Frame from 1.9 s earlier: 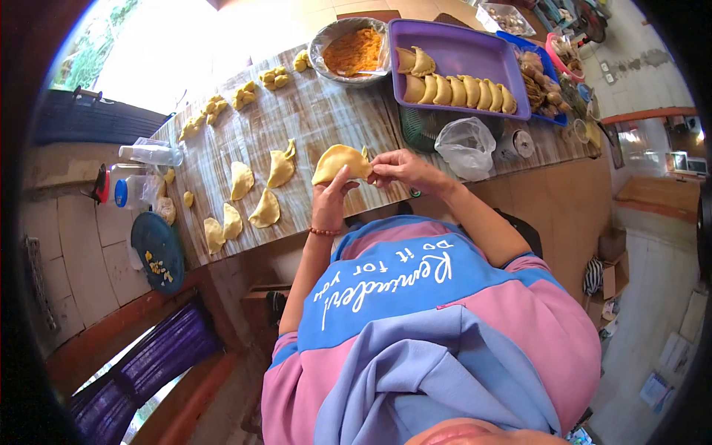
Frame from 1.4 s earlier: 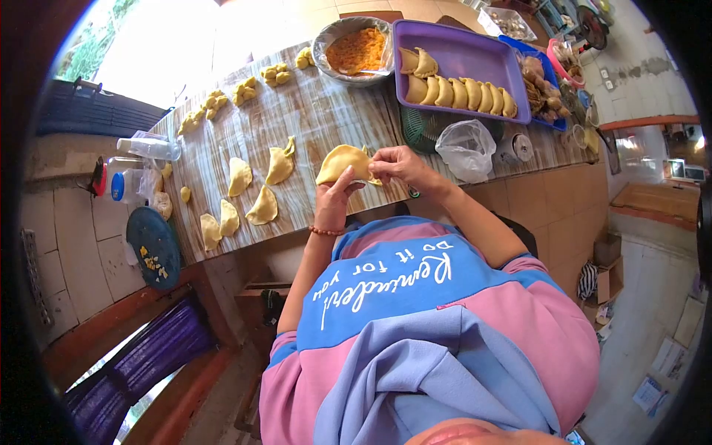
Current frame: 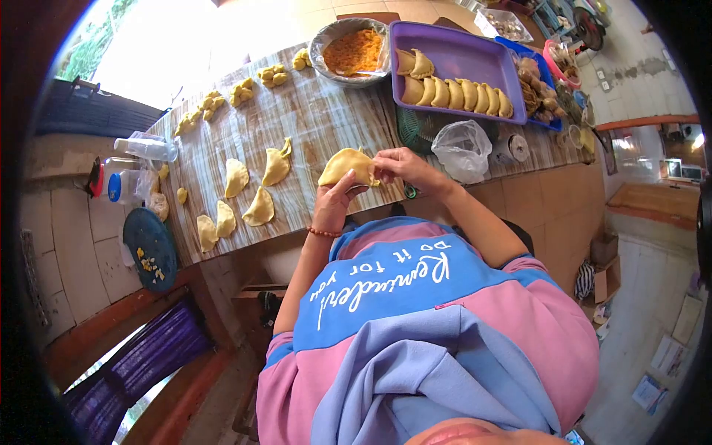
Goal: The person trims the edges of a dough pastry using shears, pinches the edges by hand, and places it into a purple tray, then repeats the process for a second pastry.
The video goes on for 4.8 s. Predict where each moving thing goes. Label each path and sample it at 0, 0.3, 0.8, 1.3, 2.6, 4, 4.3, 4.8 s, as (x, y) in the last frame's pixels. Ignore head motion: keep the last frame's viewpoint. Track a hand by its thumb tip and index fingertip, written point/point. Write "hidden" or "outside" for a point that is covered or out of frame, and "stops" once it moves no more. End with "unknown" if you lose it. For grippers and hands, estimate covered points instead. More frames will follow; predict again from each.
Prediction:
half-moon dough pastry: (347, 166) (349, 168) (350, 169) (352, 174) (356, 174) stops
left hand: (351, 173)/(355, 162) (355, 175)/(359, 162) (356, 178)/(359, 164) (358, 182)/(363, 169) (362, 177)/(364, 169) stops

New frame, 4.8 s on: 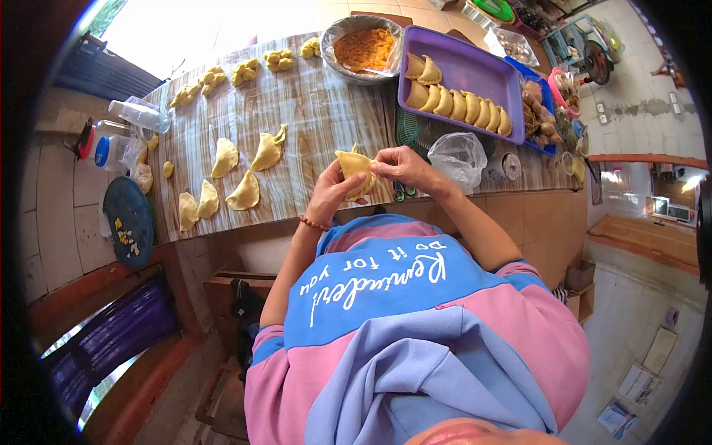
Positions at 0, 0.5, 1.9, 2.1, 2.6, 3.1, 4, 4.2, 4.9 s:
half-moon dough pastry: (356, 170) (357, 171) (361, 170) (360, 171) (360, 171) (359, 172) (361, 175) (361, 175) (365, 186)
left hand: (362, 175)/(363, 162) (363, 177)/(365, 164) (363, 174)/(363, 161) (362, 175)/(363, 162) (361, 177)/(362, 163) (361, 178)/(361, 162) (363, 180)/(363, 162) (362, 180)/(361, 160) (364, 190)/(362, 166)

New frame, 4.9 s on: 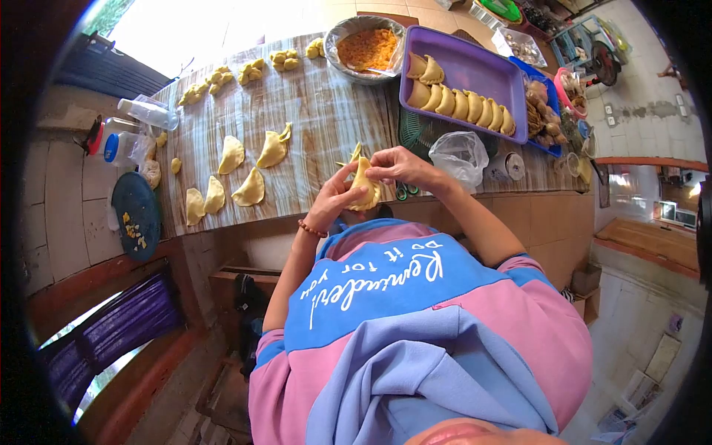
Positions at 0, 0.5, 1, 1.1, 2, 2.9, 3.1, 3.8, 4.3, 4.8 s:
half-moon dough pastry: (364, 184) (362, 183) (365, 181) (368, 182) (371, 184) (373, 176) (374, 178) (372, 187) (390, 187) (436, 111)
left hand: (363, 187)/(362, 164) (364, 176)/(366, 179) (371, 177)/(371, 179) (372, 178)/(373, 179) (373, 176)/(373, 179) (378, 171)/(370, 167) (378, 175)/(371, 171) (377, 182)/(370, 178) (399, 178)/(395, 177) (430, 103)/(443, 104)
right hand: (368, 172)/(371, 179) (368, 166)/(370, 171) (375, 169)/(380, 172) (371, 168)/(376, 170) (384, 166)/(384, 174) (383, 155)/(386, 159) (387, 162)/(385, 166) (381, 169)/(382, 172) (398, 164)/(402, 163) (435, 113)/(448, 107)

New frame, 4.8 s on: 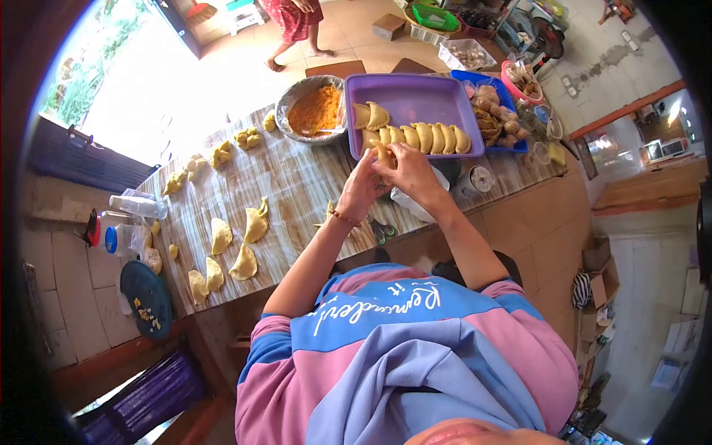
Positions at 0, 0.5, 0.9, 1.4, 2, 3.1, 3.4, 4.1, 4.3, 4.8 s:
half-moon dough pastry: (383, 157) (397, 104) (379, 111) (386, 114) stops
half-moon dough pastry: (256, 225) (256, 225) (256, 225) (258, 223) (269, 226) (289, 216) (285, 216) (295, 218) (296, 219) (305, 221)
green-handled shears: (379, 229) (379, 229) (379, 229) (375, 227) (379, 229) (341, 239) (338, 238) (343, 238) (343, 236) (345, 230)
left hand: (369, 155)/(384, 150) (303, 186)/(310, 177) (242, 234)/(241, 229) (261, 222)/(250, 222) (264, 226)/(265, 218) (287, 218)/(284, 211) (285, 220)/(282, 213) (294, 222)/(293, 213) (295, 223)/(295, 213) (305, 227)/(307, 213)
right hand: (378, 162)/(390, 151) (387, 105)/(396, 103) (371, 114)/(382, 114) (369, 231)/(373, 224) (386, 237)/(385, 224) (341, 253)/(342, 241) (340, 255)/(341, 242) (343, 250)/(340, 240) (344, 250)/(343, 240) (348, 246)/(347, 236)

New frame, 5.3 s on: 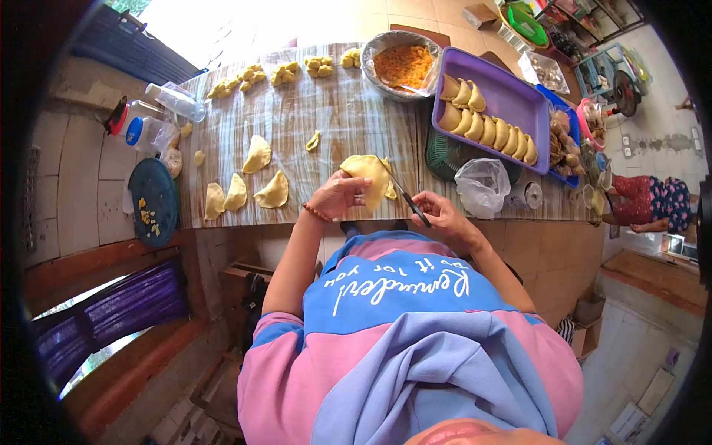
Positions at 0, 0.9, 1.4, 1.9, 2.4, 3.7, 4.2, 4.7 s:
half-moon dough pastry: (368, 177) (371, 194) (368, 186) (351, 170) (349, 171) (368, 175) stops
left hand: (367, 180)/(373, 169) (372, 174)/(378, 183) (368, 173)/(373, 174) (354, 176)/(356, 165) (350, 178)/(353, 167) (367, 181)/(372, 170) (370, 185)/(374, 174) (373, 184)/(376, 175)
right hand: (413, 217)/(411, 205) (414, 223)/(412, 211) (418, 206)/(416, 197) (397, 187)/(397, 188) (377, 189)/(375, 196) (397, 187)/(393, 192) stops

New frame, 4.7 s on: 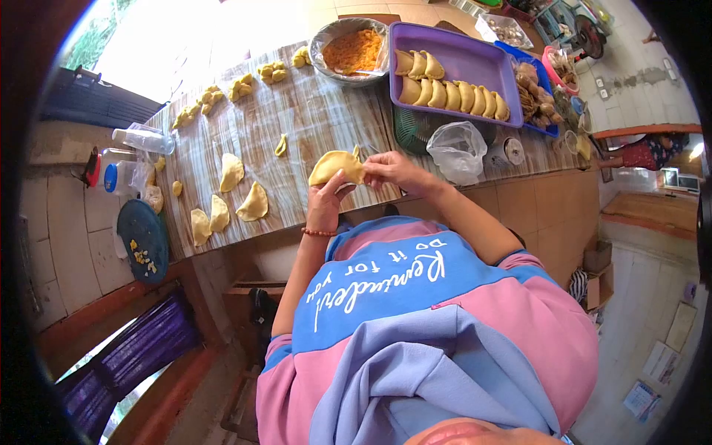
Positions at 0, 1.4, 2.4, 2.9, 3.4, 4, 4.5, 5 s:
half-moon dough pastry: (336, 167) (351, 161) (356, 165) (355, 168) (356, 170) (356, 172) (358, 172) (359, 167)
left hand: (341, 172)/(343, 163) (356, 169)/(360, 157) (359, 172)/(364, 159) (359, 172)/(362, 161) (361, 175)/(365, 164) (359, 174)/(362, 166) (363, 173)/(366, 166) (364, 169)/(363, 159)
right hand: (363, 168)/(363, 177) (371, 159)/(373, 168) (375, 160)/(378, 168) stops

